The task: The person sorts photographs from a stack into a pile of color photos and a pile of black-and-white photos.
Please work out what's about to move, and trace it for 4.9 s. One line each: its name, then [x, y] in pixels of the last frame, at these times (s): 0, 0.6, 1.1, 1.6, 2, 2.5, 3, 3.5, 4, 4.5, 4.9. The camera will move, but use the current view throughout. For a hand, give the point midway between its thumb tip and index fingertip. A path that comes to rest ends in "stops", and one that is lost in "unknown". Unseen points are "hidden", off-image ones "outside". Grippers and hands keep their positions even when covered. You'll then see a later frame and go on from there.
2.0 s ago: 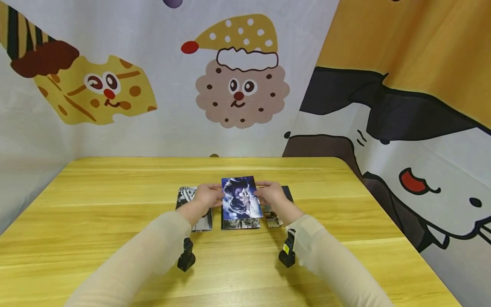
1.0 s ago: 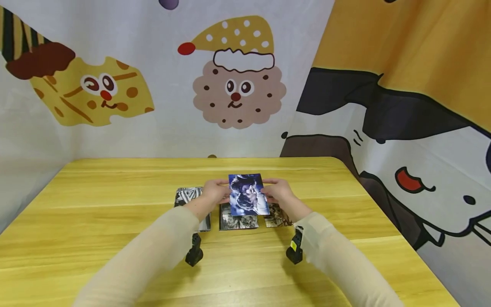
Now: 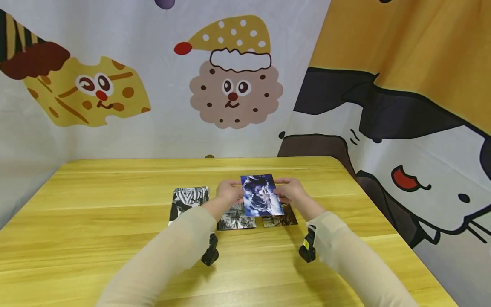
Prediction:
blue and purple color photo: [261, 195] [267, 195] [271, 197] [273, 199] [267, 212] stops
black-and-white photo with fan-like lines: [236, 217] [236, 217] [236, 217] [236, 217] [236, 217] [236, 217] [236, 217] [236, 217] [233, 207] [235, 201] [235, 197]
left hand: [244, 188] [250, 190] [255, 193] [257, 195] [252, 189] [230, 187] [217, 193] [219, 196] [219, 197] [220, 192] [220, 188]
right hand: [276, 186] [283, 186] [287, 189] [289, 191] [285, 190] [268, 190] [256, 195] [253, 197] [252, 195] stops

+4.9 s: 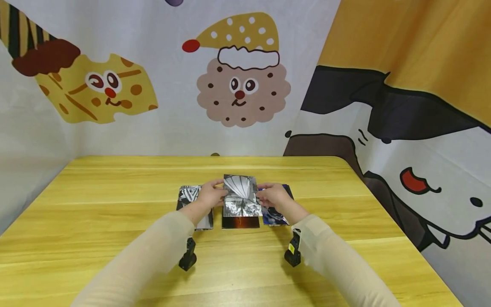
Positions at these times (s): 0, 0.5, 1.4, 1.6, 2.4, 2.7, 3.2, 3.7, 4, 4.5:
black-and-white photo with fan-like lines: [242, 196] [241, 194] [228, 194] [223, 195] [204, 197] [198, 201] [201, 215] stops
left hand: [226, 186] [224, 184] [209, 183] [205, 184] [189, 188] [184, 193] [176, 196] [197, 191] [214, 190] [226, 195]
right hand: [257, 191] [255, 187] [243, 186] [238, 186] [223, 189] [218, 192] [216, 197] [233, 193] [249, 189] [256, 188]

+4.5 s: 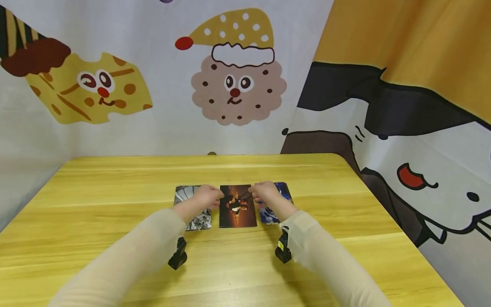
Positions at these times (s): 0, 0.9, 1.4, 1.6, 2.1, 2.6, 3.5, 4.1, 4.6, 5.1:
dark photo with fiery orange figure: [238, 206] [238, 196] [236, 195] [237, 194] [248, 193] [259, 194] [272, 196] [281, 198] [276, 213] [276, 213]
left hand: [222, 194] [220, 187] [221, 184] [222, 184] [229, 183] [237, 183] [252, 186] [258, 188] [254, 185] [230, 184]
right hand: [253, 187] [254, 183] [253, 182] [254, 182] [262, 182] [270, 182] [284, 184] [290, 188] [292, 186] [274, 186]

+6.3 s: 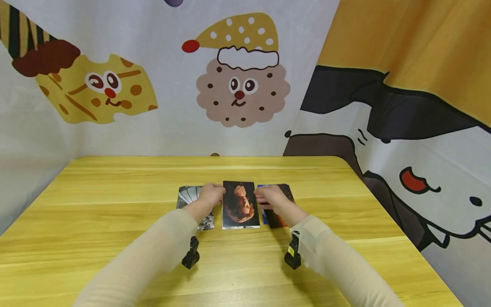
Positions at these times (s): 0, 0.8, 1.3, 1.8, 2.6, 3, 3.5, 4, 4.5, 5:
warm-lit color portrait on black background: [241, 204] [244, 196] [247, 195] [251, 194] [267, 191] [277, 191] [284, 195] [277, 209] stops
left hand: [224, 189] [228, 186] [231, 187] [233, 185] [248, 182] [256, 183] [262, 188] [259, 189] [234, 182] [222, 190]
right hand: [256, 192] [258, 189] [260, 188] [264, 187] [279, 184] [287, 185] [294, 189] [297, 190] [284, 186] [263, 189]

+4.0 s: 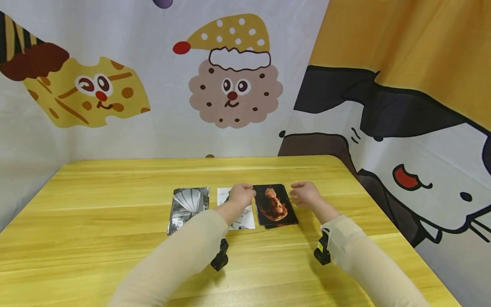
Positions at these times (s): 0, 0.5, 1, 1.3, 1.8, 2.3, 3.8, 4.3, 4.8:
black-and-white portrait of a woman: [242, 217] [242, 217] [242, 217] [242, 217] [229, 208] [228, 202] [212, 194] [200, 197] [189, 200]
left hand: [254, 189] [229, 183] [216, 191] [215, 192] [214, 192] [225, 191] [204, 181] [193, 183] [183, 189]
right hand: [292, 189] [279, 186] [257, 190] [254, 191] [251, 193] [250, 193] [237, 183] [227, 185] [217, 187]

